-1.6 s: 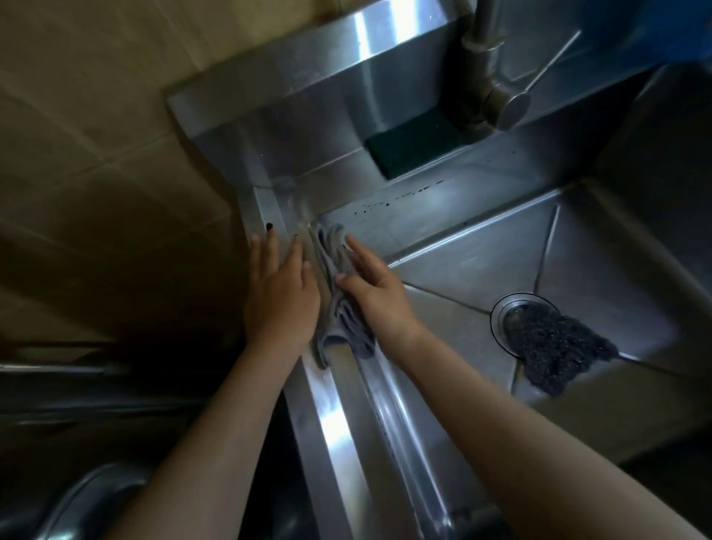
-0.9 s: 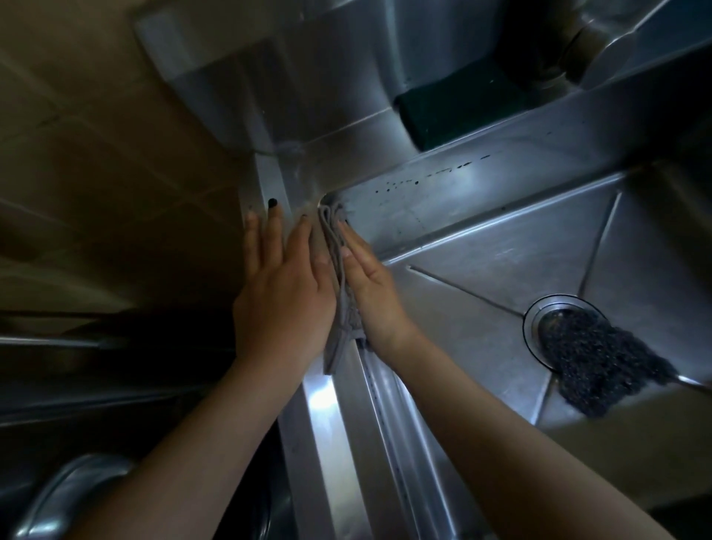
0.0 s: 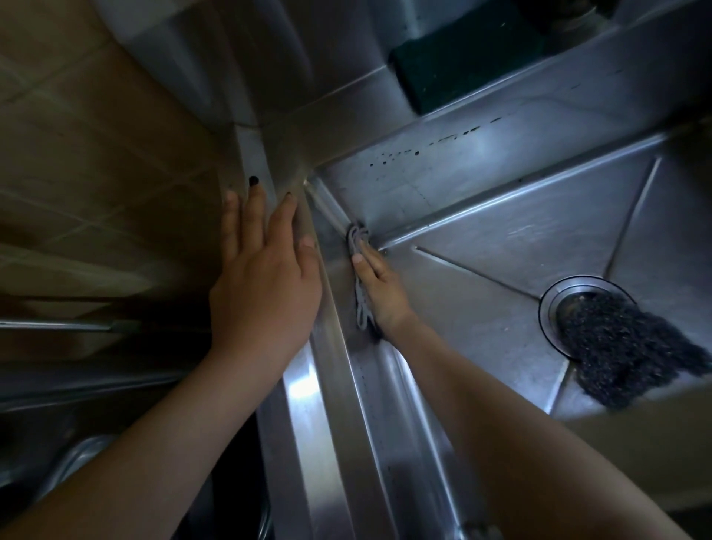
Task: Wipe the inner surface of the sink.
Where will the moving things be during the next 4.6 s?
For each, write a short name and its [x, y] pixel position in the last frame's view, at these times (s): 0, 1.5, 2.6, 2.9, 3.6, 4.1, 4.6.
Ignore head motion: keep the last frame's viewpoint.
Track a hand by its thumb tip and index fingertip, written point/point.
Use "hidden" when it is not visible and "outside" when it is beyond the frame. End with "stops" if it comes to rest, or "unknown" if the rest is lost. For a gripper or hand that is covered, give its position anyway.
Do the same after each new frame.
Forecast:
gray cloth: [362, 284] [369, 294] [406, 413] [367, 426] [387, 361] [395, 400] [365, 370]
left hand: [302, 229]/[287, 181] [300, 227]/[286, 184] [327, 362]/[314, 298] [332, 372]/[321, 304] stops
right hand: [352, 260]/[356, 244] [361, 274]/[360, 264] [386, 385]/[386, 329] [358, 393]/[363, 341] [379, 339]/[379, 313] [384, 373]/[384, 347] [355, 341]/[349, 301]

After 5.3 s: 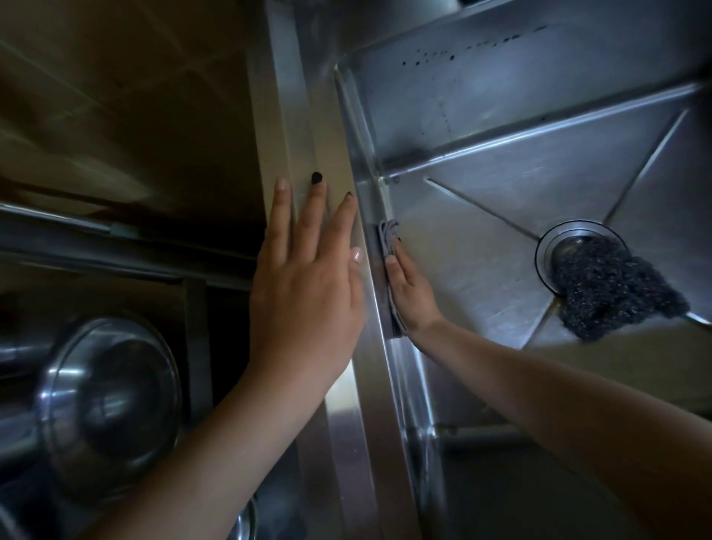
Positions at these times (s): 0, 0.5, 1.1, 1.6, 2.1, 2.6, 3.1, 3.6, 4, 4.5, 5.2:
gray cloth: [390, 278] [411, 304] [438, 347] [418, 477] [426, 465] [429, 415] [429, 400] [436, 472] [434, 446] [433, 404] [435, 448]
left hand: [351, 241]/[341, 190] [351, 238]/[345, 187] [349, 257]/[355, 223] [373, 402]/[371, 333] [382, 400]/[369, 327] [377, 397]/[358, 331] stops
right hand: [388, 256]/[387, 237] [406, 270]/[395, 268] [430, 305]/[407, 289] [409, 481]/[413, 364] [401, 479]/[409, 368] [407, 432]/[403, 354] [411, 416]/[403, 344] [415, 537]/[395, 382] [411, 489]/[414, 367] [424, 437]/[405, 345] [414, 497]/[395, 374]

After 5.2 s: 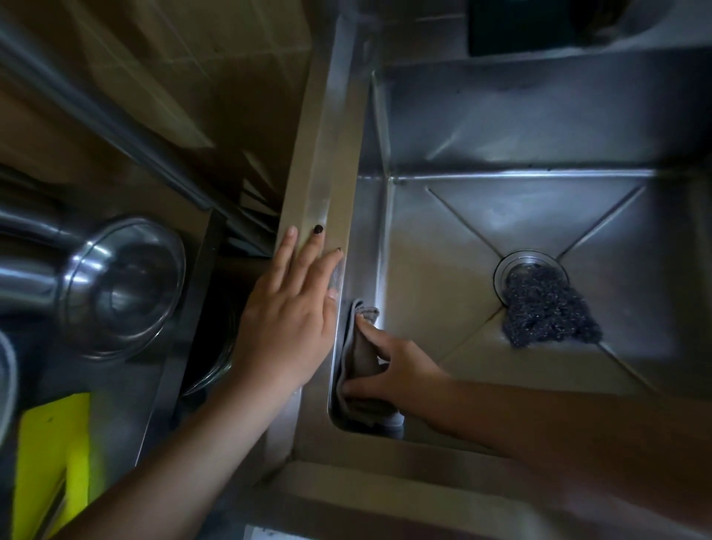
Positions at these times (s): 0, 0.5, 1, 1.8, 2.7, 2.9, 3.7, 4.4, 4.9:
gray cloth: [364, 365] [373, 361] [372, 347] [443, 173] [400, 81] [405, 87] [408, 88] [407, 133] [405, 164]
left hand: [328, 284]/[331, 248] [331, 282]/[336, 251] [330, 276]/[338, 247] [354, 155]/[362, 129] [366, 60]/[386, 37] [372, 67]/[393, 42] [372, 63]/[392, 48] stops
right hand: [336, 389]/[352, 309] [353, 380]/[360, 311] [371, 355]/[377, 299] [430, 184]/[457, 126] [387, 94]/[412, 76] [387, 84]/[416, 80] [397, 67]/[423, 79] [405, 122]/[423, 124] [409, 152]/[424, 160]

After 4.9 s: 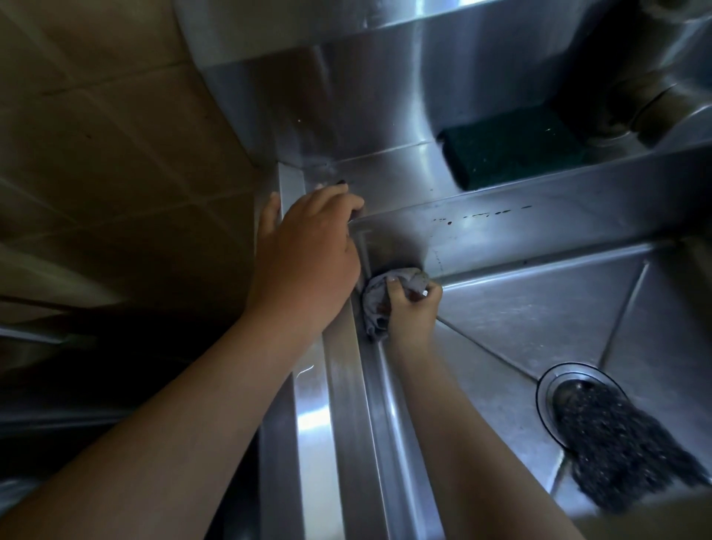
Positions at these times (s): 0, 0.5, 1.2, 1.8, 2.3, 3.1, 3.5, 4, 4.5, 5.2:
gray cloth: [389, 293] [391, 264] [395, 283] [396, 297] [401, 271] [492, 269] [479, 242] [463, 237] [457, 287] [475, 230]
left hand: [335, 221]/[360, 195] [341, 224]/[360, 194] [340, 224]/[361, 193] [340, 223]/[361, 196] [358, 220]/[360, 196] [408, 251]/[391, 250] [415, 253]/[382, 236] [417, 246]/[391, 237] [421, 246]/[390, 241] [416, 243]/[387, 241]
right hand: [390, 278]/[411, 284] [380, 234]/[412, 245] [391, 262]/[415, 271] [400, 279]/[417, 285] [404, 248]/[422, 251] [493, 233]/[512, 234] [476, 221]/[498, 217] [449, 211]/[492, 221] [457, 261]/[485, 268] [468, 204]/[513, 215]

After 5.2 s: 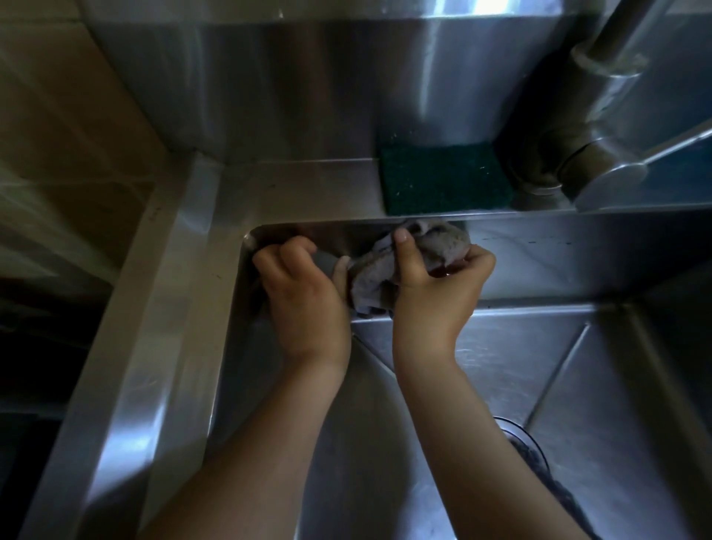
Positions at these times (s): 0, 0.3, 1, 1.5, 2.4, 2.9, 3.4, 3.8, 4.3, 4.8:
gray cloth: [400, 259] [397, 302] [459, 310] [505, 283] [470, 281] [452, 309] [481, 261] [447, 314] [483, 306] [554, 291]
left hand: [344, 263]/[311, 256] [346, 265]/[311, 255] [377, 287]/[345, 266] [421, 264]/[403, 233] [421, 256]/[402, 235] [422, 261]/[407, 239] [418, 265]/[404, 238] [420, 271]/[398, 244] [431, 281]/[404, 249] [482, 283]/[453, 245]
right hand: [397, 231]/[440, 250] [402, 276]/[434, 287] [475, 286]/[506, 296] [513, 250]/[549, 262] [477, 248]/[506, 265] [463, 281]/[485, 290] [486, 229]/[519, 250] [462, 287]/[486, 296] [497, 279]/[521, 293] [565, 256]/[604, 267]

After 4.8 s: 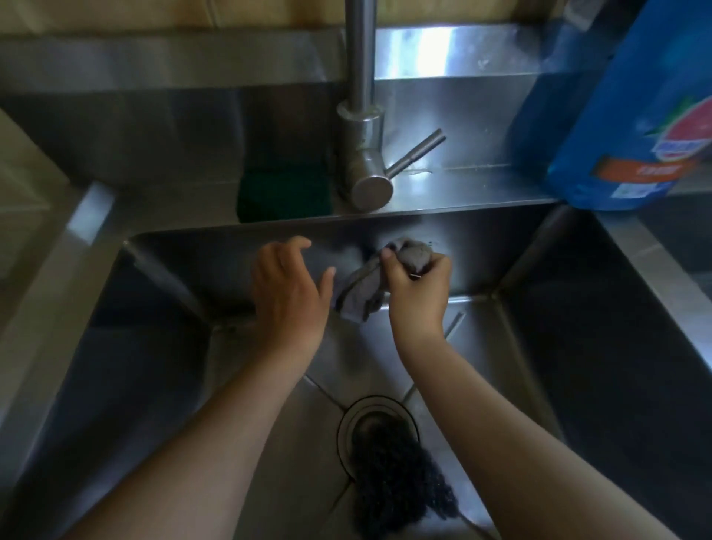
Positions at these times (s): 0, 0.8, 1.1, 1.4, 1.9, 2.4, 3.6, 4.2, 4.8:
gray cloth: [380, 275] [399, 222] [396, 243] [390, 281] [389, 302] [402, 253] [430, 264] [457, 231] [440, 265]
left hand: [327, 272]/[301, 243] [362, 239]/[355, 229] [352, 251]/[337, 228] [357, 249]/[341, 226] [358, 251]/[343, 225] [354, 250]/[342, 224] [372, 252]/[348, 234] [401, 232]/[367, 234] [404, 231]/[369, 234]
right hand: [387, 248]/[411, 254] [385, 201]/[427, 227] [387, 224]/[419, 241] [388, 259]/[413, 270] [397, 276]/[419, 285] [399, 232]/[431, 240] [436, 245]/[466, 250] [448, 212]/[483, 224] [431, 246]/[466, 254]

